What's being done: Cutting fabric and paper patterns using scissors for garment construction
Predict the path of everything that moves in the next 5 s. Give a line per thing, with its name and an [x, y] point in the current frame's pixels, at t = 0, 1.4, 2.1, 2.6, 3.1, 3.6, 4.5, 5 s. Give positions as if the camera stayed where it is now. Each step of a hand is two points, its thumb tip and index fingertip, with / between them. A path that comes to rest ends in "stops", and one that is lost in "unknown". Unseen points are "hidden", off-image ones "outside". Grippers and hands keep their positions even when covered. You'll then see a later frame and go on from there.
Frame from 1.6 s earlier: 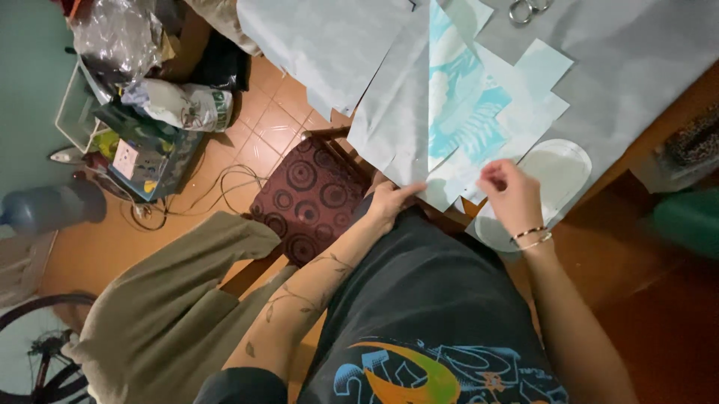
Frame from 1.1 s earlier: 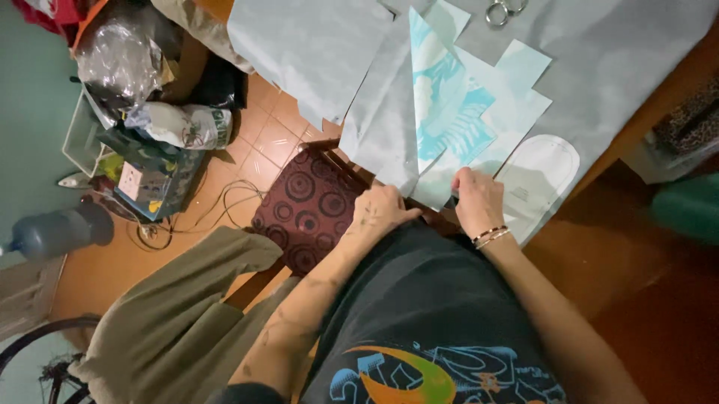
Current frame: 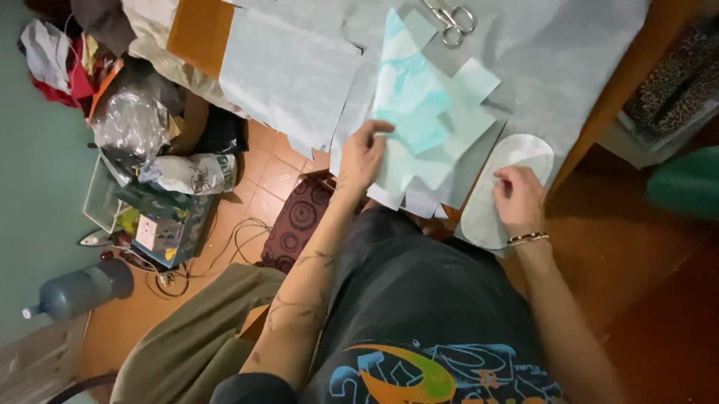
teal leaf-print notched fabric piece: [427, 118] [324, 59] outside outside outside outside outside outside
left hand: [382, 140]/[397, 127] [284, 91]/[288, 71] outside outside outside outside outside outside
right hand: [500, 183]/[498, 175] [467, 143]/[468, 142] outside outside outside outside outside unknown

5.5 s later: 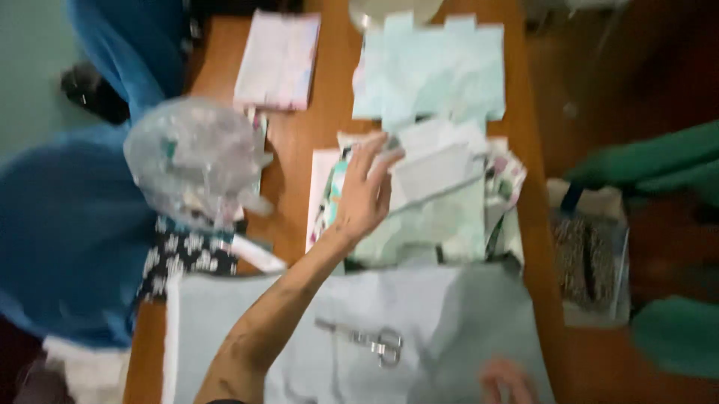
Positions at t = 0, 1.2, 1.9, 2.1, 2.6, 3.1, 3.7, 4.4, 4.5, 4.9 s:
silver metal scissors: [365, 339] [365, 339] [365, 339] [365, 339] [365, 339] [365, 339] [365, 339] [425, 380] outside outside
left hand: [379, 172]/[397, 152] outside outside/[238, 369] outside/[242, 375] outside outside outside outside outside outside

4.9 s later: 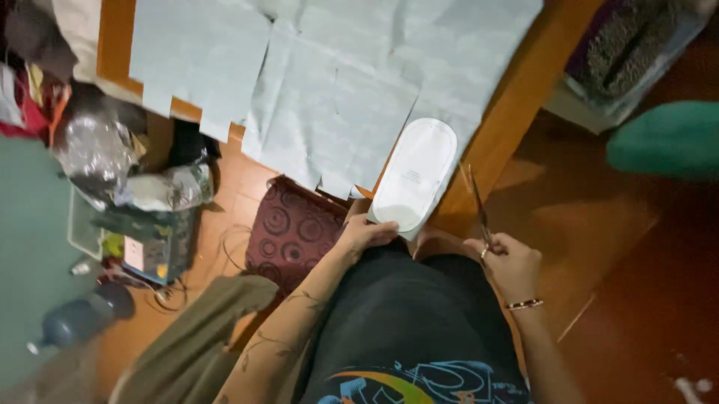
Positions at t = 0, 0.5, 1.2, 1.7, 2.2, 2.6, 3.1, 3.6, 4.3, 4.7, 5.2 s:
silver metal scissors: [482, 215] [446, 262] [372, 261] [376, 248] [374, 249] [372, 247] [370, 250] [374, 253] [378, 257] [383, 262] [390, 269]
white oval paper pattern: [413, 175] [418, 171] [430, 170] [425, 145] [429, 157] [434, 154] [432, 149] [433, 149] [408, 181] [453, 191] [412, 179]
large light grey fabric sheet: [337, 62] [337, 62] [337, 62] outside outside outside [419, 1] [428, 19] [438, 50] [460, 104] [396, 79]
left hand: [399, 228]/[390, 222] [374, 214]/[363, 206] [423, 219]/[432, 218] [406, 228]/[419, 238] [409, 237]/[418, 236] [408, 240]/[442, 264] [413, 234]/[423, 234] [415, 238]/[424, 243] [421, 247]/[429, 256] [450, 274]/[440, 264] [402, 224]/[398, 222]
right hand: [475, 246]/[484, 246] [423, 271]/[432, 294] [345, 265]/[353, 275] [353, 250]/[349, 264] [357, 255]/[350, 255] [352, 250]/[352, 250] [351, 251]/[351, 256] [355, 254]/[350, 260] [358, 256]/[356, 270] [389, 287]/[394, 292] [369, 275]/[363, 287]

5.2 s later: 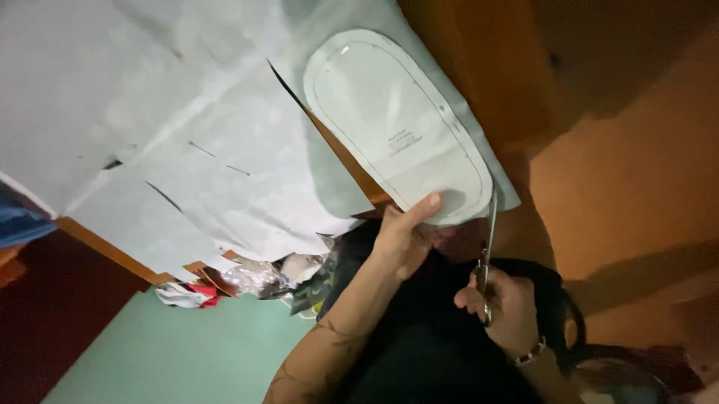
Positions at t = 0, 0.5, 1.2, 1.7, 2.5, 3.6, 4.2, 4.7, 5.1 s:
silver metal scissors: [486, 256] [494, 244] [503, 246] [517, 258] [532, 245] [515, 227] [516, 220] [523, 220] [513, 208]
white oval paper pattern: [395, 127] [398, 129] [396, 129] [393, 132] [392, 137] [388, 143] stops
large light grey fabric sheet: [169, 101] [169, 94] [175, 98] [177, 112] [167, 131] [160, 147] [157, 155] [163, 155] [156, 149]
left hand: [439, 200]/[438, 189] [467, 207]/[449, 178] [464, 209]/[447, 176] [455, 213]/[444, 178] [451, 221]/[446, 186] [439, 234]/[437, 199] [433, 240]/[435, 206] [436, 240]/[437, 205] [436, 242]/[439, 212]
right hand: [461, 294]/[472, 302] [463, 296]/[472, 291] [472, 293]/[491, 307] [487, 308]/[516, 314] [509, 305]/[534, 302] [492, 288]/[514, 278] [492, 287]/[516, 271] [494, 288]/[527, 278] [483, 278]/[506, 257]

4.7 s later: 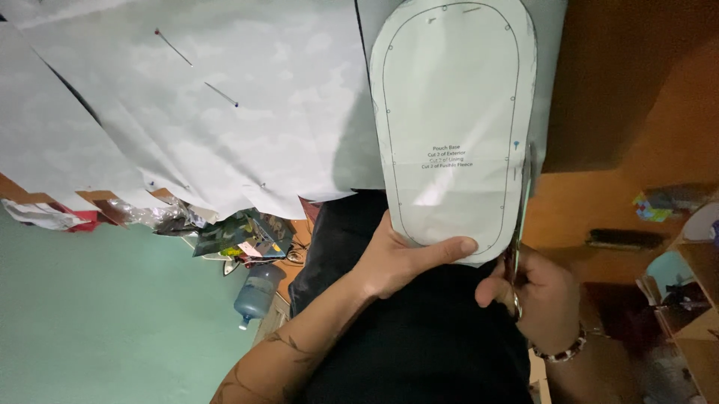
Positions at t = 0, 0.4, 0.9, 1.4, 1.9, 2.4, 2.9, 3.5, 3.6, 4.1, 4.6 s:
silver metal scissors: [518, 230] [523, 220] [525, 217] [530, 206] [537, 190] [546, 163] [550, 172] [581, 163] [583, 168] [572, 155] [586, 152]
white oval paper pattern: [452, 131] [453, 131] [457, 130] [459, 134] [461, 133] [464, 136] [464, 143] [470, 115] [469, 118] [440, 123] [432, 129]
large light grey fabric sheet: [191, 62] [192, 54] [192, 58] [191, 57] [194, 55] [198, 55] [203, 43] outside outside outside outside
left hand: [471, 247]/[466, 205] [470, 249]/[467, 213] [468, 252]/[469, 216] [465, 252]/[465, 213] [466, 252]/[470, 215] [464, 254]/[468, 209] [456, 256]/[466, 211] [462, 23]/[431, 70] [472, 26]/[436, 64] [465, 48]/[439, 74] [448, 54]/[459, 53]
right hand: [479, 289]/[502, 282] [483, 283]/[495, 261] [481, 268]/[491, 234] [488, 266]/[494, 231] [488, 241]/[498, 236] [498, 230]/[516, 225] [509, 227]/[509, 239] [530, 237]/[564, 248] [546, 236]/[564, 236] [560, 215]/[567, 220] [557, 235]/[603, 230]

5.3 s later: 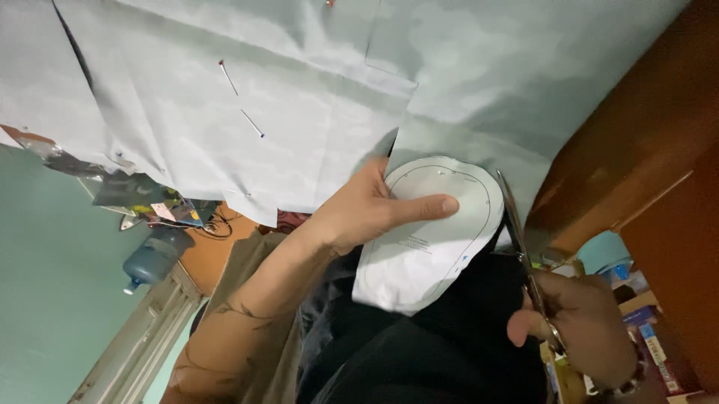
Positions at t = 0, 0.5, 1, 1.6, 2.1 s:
silver metal scissors: [526, 260] [542, 268] [561, 267] [575, 267] [593, 268]
white oval paper pattern: [425, 230] [427, 213] [429, 212] [409, 213] [417, 221]
large light grey fabric sheet: [303, 62] [303, 84] [298, 74] [280, 73] [290, 84]
left hand: [454, 207]/[459, 198] [460, 194]/[449, 201] [456, 211]/[455, 209] [440, 205]/[444, 185] [444, 220]/[441, 211]
right hand: [507, 327]/[532, 330] [524, 331]/[554, 326] [551, 344]/[563, 322] [615, 355]/[609, 340] [611, 369]/[622, 374]

